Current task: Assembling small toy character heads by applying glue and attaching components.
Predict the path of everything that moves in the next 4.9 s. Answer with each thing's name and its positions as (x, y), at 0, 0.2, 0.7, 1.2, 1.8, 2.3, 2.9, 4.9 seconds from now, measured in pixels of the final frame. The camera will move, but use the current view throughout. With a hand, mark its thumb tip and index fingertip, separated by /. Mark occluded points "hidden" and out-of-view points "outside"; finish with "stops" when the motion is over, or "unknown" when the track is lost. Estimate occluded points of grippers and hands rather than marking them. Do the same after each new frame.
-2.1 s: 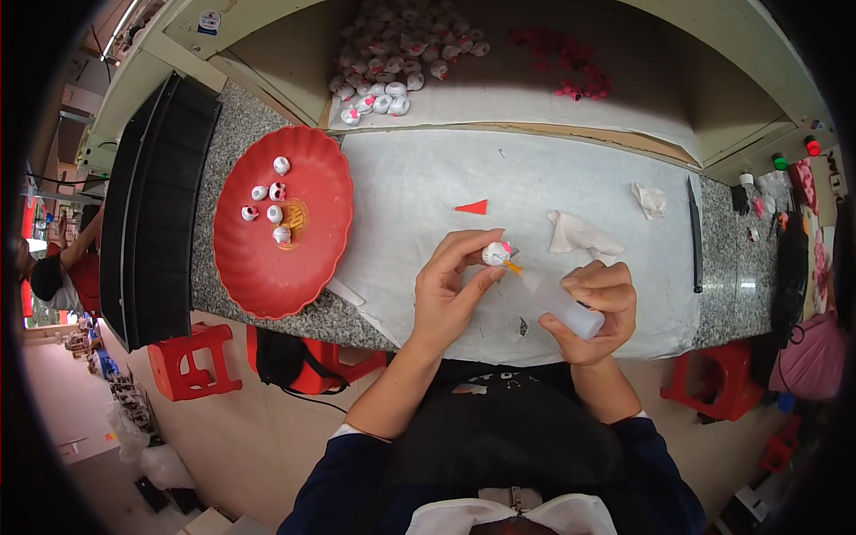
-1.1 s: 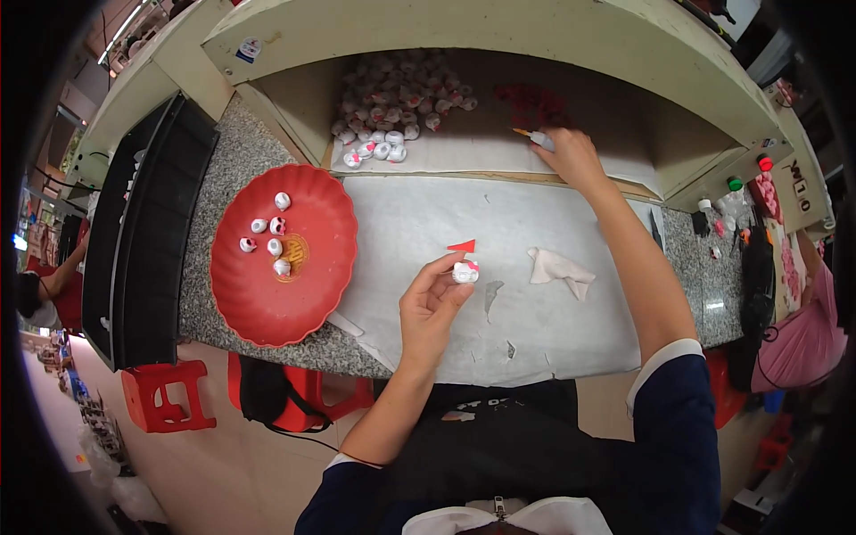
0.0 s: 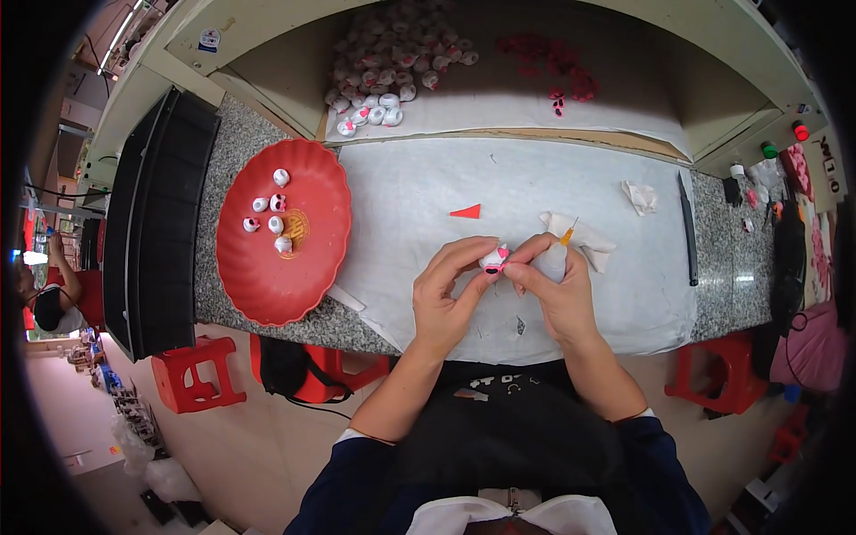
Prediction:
translucent glue bottle with orange nozzle: (552, 261) (552, 263) (546, 274) (548, 271) (545, 276) (562, 255) (580, 243) (560, 300)
white toy head with pink bow: (494, 259) (494, 262) (503, 278) (505, 267) (483, 279) (383, 227) (298, 183) (298, 183)
white toy head with pink bow: (346, 127) (346, 127) (346, 127) (346, 127) (346, 127) (347, 125) (484, 231) (488, 248)
tiny pink toy sunglasses: (494, 270) (493, 272) (504, 287) (506, 276) (495, 283) hidden hidden hidden
left hand: (491, 274)/(490, 244) (497, 280)/(490, 247) (494, 290)/(500, 263) (497, 280)/(499, 249) (486, 298)/(487, 265) (350, 137)/(345, 118) (494, 245)/(488, 210) (491, 267)/(484, 229)
right hand: (510, 272)/(519, 264) (509, 274)/(519, 262) (507, 293)/(508, 266) (511, 278)/(509, 257) (505, 288)/(505, 255) (528, 276)/(552, 214) (571, 253)/(580, 233) (524, 313)/(571, 288)

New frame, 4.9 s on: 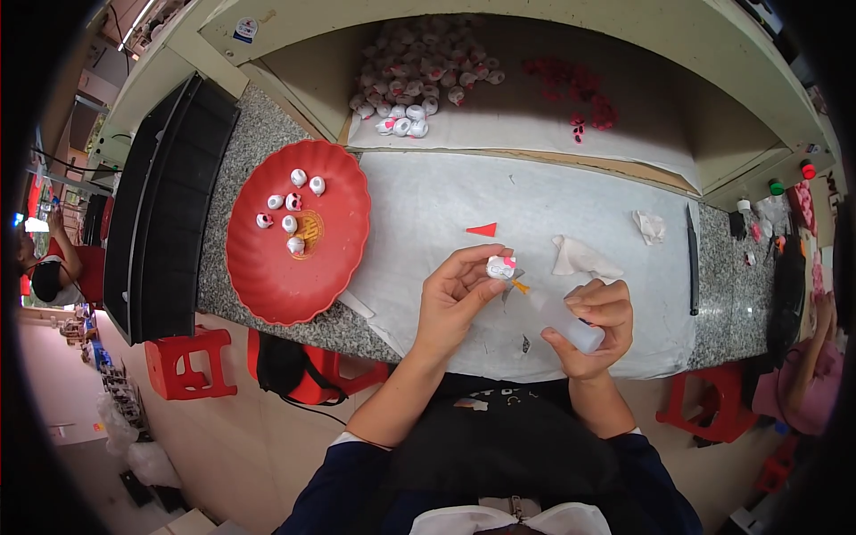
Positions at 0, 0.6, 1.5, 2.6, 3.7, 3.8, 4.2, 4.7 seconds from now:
translucent glue bottle with orange nozzle: (568, 322) (562, 324) (595, 136) (561, 283) (557, 287) (559, 286) (560, 287) (603, 269)
white toy head with pink bow: (502, 266) (504, 269) (487, 258) (506, 272) (514, 288) (516, 283) (515, 280) (496, 266)
tiny pink toy sunglasses: (578, 132) (578, 132) (579, 132) (505, 282) (514, 299) (516, 294) (515, 292) (502, 275)
left hand: (503, 286)/(499, 248) (505, 287)/(504, 253) (492, 275)/(484, 241) (503, 287)/(507, 257) (505, 304)/(515, 276) (507, 298)/(517, 270) (509, 296)/(514, 266) (490, 274)/(497, 252)
right hand: (533, 332)/(580, 311) (525, 331)/(568, 311) (588, 141)/(598, 124) (519, 287)/(525, 280) (518, 303)/(522, 278) (519, 301)/(523, 275) (519, 297)/(524, 272) (588, 271)/(591, 251)

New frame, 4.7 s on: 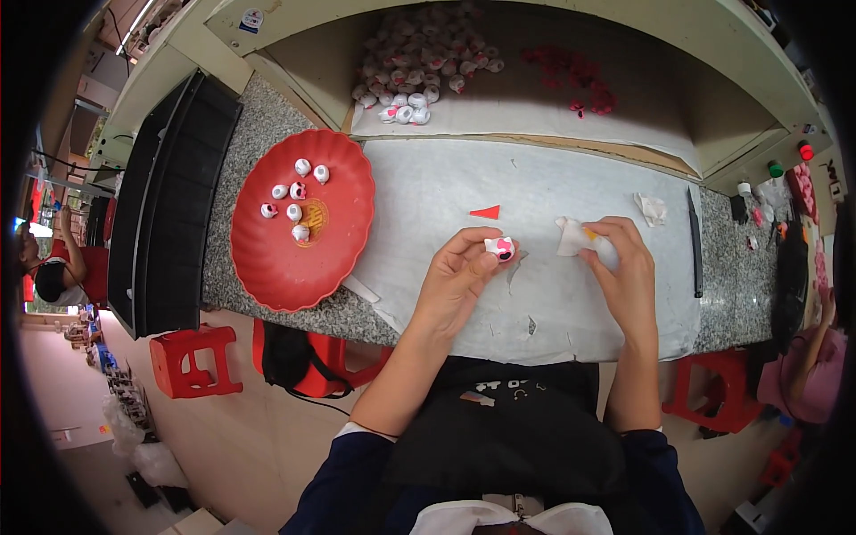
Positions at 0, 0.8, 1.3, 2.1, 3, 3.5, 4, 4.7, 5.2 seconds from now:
translucent glue bottle with orange nozzle: (605, 250) (600, 263) (622, 263) (614, 263) (604, 247) (569, 292) (569, 295) stops
white toy head with pink bow: (499, 249) (501, 248) (324, 212) (299, 234) stops
large crumpled white tissue: (575, 238) (562, 250) (567, 229) stops
left hand: (493, 255)/(499, 234) (499, 254)/(503, 233) (347, 220)/(331, 192) (506, 108)/(503, 95) (500, 255)/(499, 226) (497, 262)/(487, 226) (499, 264)/(491, 228) (503, 267)/(496, 230) (503, 269)/(502, 236)
right hand: (590, 253)/(592, 232) (557, 267)/(565, 241) (595, 254)/(616, 215) (585, 257)/(603, 225) (598, 253)/(612, 232) (543, 304)/(582, 281) (543, 307)/(579, 284) stops

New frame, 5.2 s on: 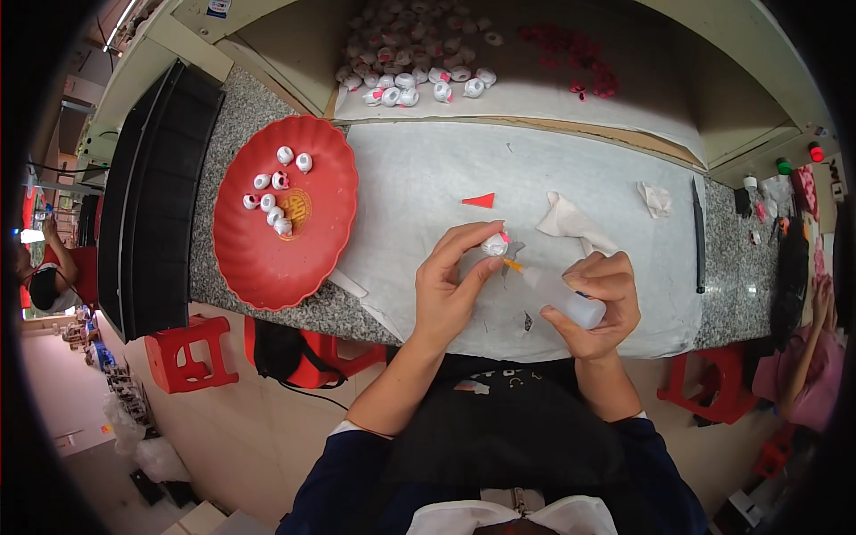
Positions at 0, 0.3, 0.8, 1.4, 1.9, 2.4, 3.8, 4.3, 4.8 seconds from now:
translucent glue bottle with orange nozzle: (566, 297) (594, 280) (603, 95) (602, 249) (570, 259) (559, 269) (563, 268) (591, 250) (597, 248)
white toy head with pink bow: (495, 243) (488, 244) (490, 237) (497, 242) (507, 254) (511, 265) (510, 265) (295, 216) (295, 216)
white toy head with pink bow: (473, 88) (473, 88) (473, 88) (473, 88) (473, 88) (473, 88) (473, 88) (473, 88) (491, 109)
tiny pink toy sunglasses: (578, 91) (578, 91) (581, 90) (529, 249) (508, 261) (510, 274) (505, 279) hidden hidden
left hand: (500, 263)/(499, 227) (494, 262)/(492, 226) (492, 258)/(488, 220) (498, 259)/(491, 219) (509, 272)/(510, 238) (499, 280)/(504, 250) (506, 281)/(509, 252) (418, 139)/(422, 92) (495, 118)/(489, 92)
right hand: (539, 309)/(576, 286) (570, 288)/(606, 266) (594, 98)/(606, 84) (550, 251)/(557, 241) (525, 265)/(531, 258) (512, 283)/(517, 248) (518, 278)/(520, 250) (584, 265)/(594, 219) (587, 263)/(590, 225)

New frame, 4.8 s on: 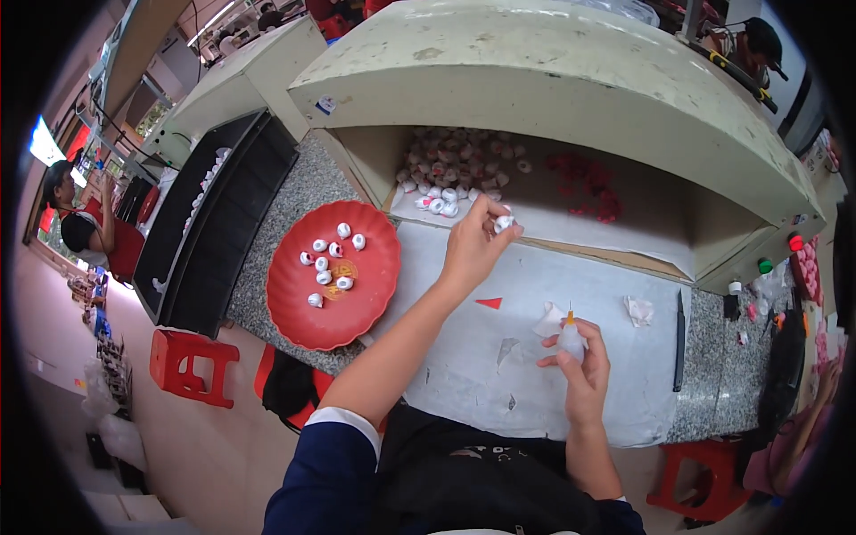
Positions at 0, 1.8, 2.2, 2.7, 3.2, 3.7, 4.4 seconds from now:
translucent glue bottle with orange nozzle: (571, 342) (540, 372) (536, 375) (532, 374) (569, 347) (587, 205) (548, 342)
white toy head with pink bow: (504, 225) hidden (486, 331) (490, 335) (481, 328) (481, 323) (490, 335)
right hand: (561, 354)/(568, 324) (512, 378)/(549, 363) (506, 382)/(543, 364) (501, 381)/(536, 363) (549, 354)/(583, 336) (585, 213)/(589, 194) (520, 340)/(524, 337)

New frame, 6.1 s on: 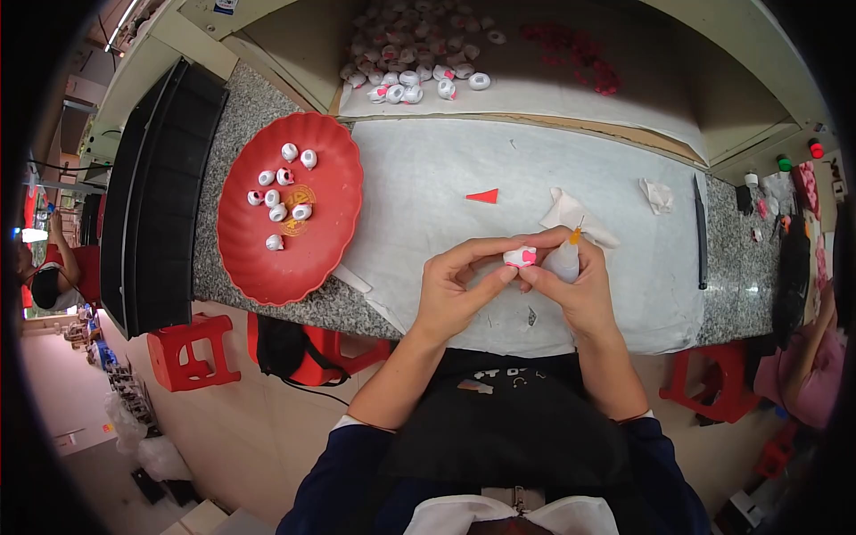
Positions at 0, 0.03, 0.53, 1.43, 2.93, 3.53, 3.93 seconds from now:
translucent glue bottle with orange nozzle: (563, 261) (561, 260) (561, 258) (601, 240) (579, 291) (572, 293) (563, 296)
white toy head with pink bow: (520, 257) (519, 256) (518, 253) (301, 170) stops
white toy head with pink bow: (479, 82) (479, 82) (479, 82) (502, 145) (498, 238) stops
left hand: (510, 272)/(515, 240) (509, 273)/(515, 241) (513, 278)/(518, 250) (508, 161)/(506, 128) (500, 257)/(492, 216) (505, 261)/(502, 221) (502, 260)/(503, 224)
right hand: (523, 271)/(524, 244) (523, 271)/(524, 244) (520, 269)/(523, 243) (594, 253)/(606, 223) (545, 303)/(587, 279) (540, 307)/(581, 283) (531, 308)/(573, 281)

